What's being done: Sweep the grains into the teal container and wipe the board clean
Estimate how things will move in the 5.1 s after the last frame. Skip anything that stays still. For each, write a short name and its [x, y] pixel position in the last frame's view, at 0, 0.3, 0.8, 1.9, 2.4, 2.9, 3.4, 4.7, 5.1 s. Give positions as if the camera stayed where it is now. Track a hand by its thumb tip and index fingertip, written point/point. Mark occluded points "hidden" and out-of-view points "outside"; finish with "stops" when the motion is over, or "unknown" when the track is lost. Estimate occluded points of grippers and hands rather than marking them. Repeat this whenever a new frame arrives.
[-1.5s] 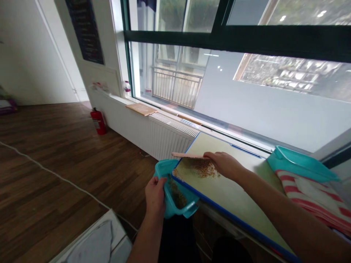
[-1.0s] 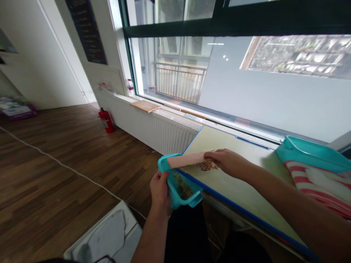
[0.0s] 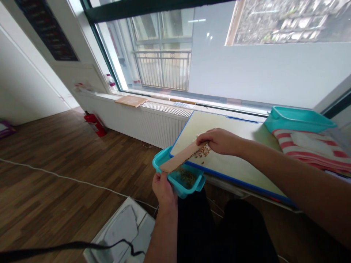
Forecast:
teal plastic container: [180, 174] [183, 175] [186, 175] [185, 175] [183, 176] [183, 175] [179, 175] [173, 171] [171, 170]
brown cardboard piece: [185, 156] [185, 159] [183, 161] [189, 132] [201, 145] [214, 158] [227, 173] hidden [182, 173]
pile of mixed grains: [202, 151] [204, 152] [200, 154] [202, 147] [202, 147] [202, 147] [200, 146] hidden [181, 154]
left hand: [167, 169]/[165, 174] [173, 169]/[168, 168] [176, 173]/[172, 174] [175, 173]/[173, 185] [175, 173]/[173, 185] [178, 177]/[176, 189] [172, 171]/[169, 182] [165, 163]/[162, 172] [164, 160]/[161, 168]
right hand: [209, 143]/[198, 147] [211, 145]/[198, 149] [207, 145]/[195, 149] [218, 135]/[207, 130] unknown

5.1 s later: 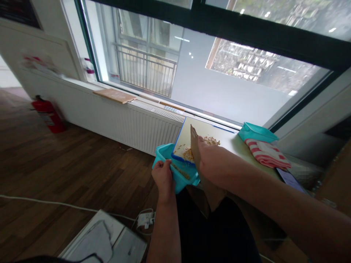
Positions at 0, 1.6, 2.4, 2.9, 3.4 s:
brown cardboard piece: [202, 168] [204, 108] [184, 138] [186, 146] [187, 148]
pile of mixed grains: [190, 153] [211, 137] [197, 145] [198, 148] [198, 148]
right hand: [206, 162]/[200, 138] [222, 111]/[215, 108] [203, 136]/[194, 137] [206, 139]/[196, 141] [205, 139]/[196, 142]

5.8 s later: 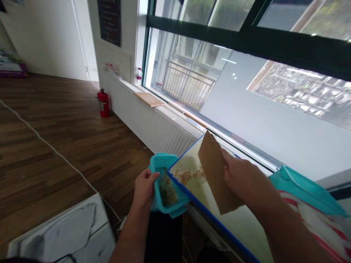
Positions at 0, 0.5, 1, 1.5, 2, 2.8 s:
brown cardboard piece: [218, 173] [211, 171] [202, 166] [195, 164] [210, 166] [209, 168]
pile of mixed grains: [191, 176] [188, 177] [185, 176] stops
right hand: [227, 165]/[221, 151] [218, 165]/[215, 150] [210, 162]/[207, 148] [204, 161]/[202, 146] [216, 160]/[214, 148] [218, 168]/[216, 151]

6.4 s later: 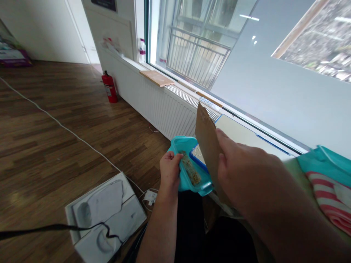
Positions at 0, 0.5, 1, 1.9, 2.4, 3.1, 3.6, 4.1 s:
brown cardboard piece: [209, 148] [209, 148] [206, 156] [212, 165] [218, 168] [215, 170] [213, 170] [212, 164]
right hand: [218, 152]/[216, 140] [219, 161]/[212, 143] [225, 180]/[206, 152] [236, 192]/[216, 156] [245, 198]/[221, 161] [246, 205]/[218, 163] [246, 204]/[219, 163] [244, 211]/[221, 171]

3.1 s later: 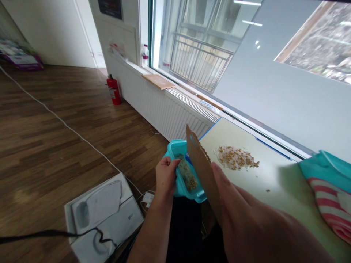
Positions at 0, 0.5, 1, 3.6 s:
brown cardboard piece: [203, 171] [202, 171] [200, 164] [345, 174]
left hand: [179, 159]/[172, 167] [179, 159]/[171, 167] [179, 160]/[173, 166] [177, 171]/[165, 166]
right hand: [232, 206]/[206, 164] [233, 206]/[208, 164] [228, 212]/[209, 171] outside

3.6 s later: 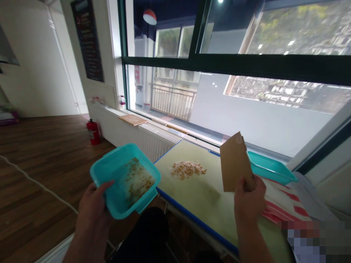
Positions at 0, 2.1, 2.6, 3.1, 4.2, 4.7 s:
teal plastic container: [127, 180] hidden [92, 178] [112, 184] [126, 198] [128, 203]
brown cardboard piece: [236, 163] [235, 190] [216, 183] [209, 173] [199, 155] [194, 157]
right hand: [242, 179]/[251, 176] [222, 201]/[225, 204] [201, 201]/[207, 199] [197, 190]/[204, 187] [209, 168]/[208, 165] [206, 168]/[203, 163]

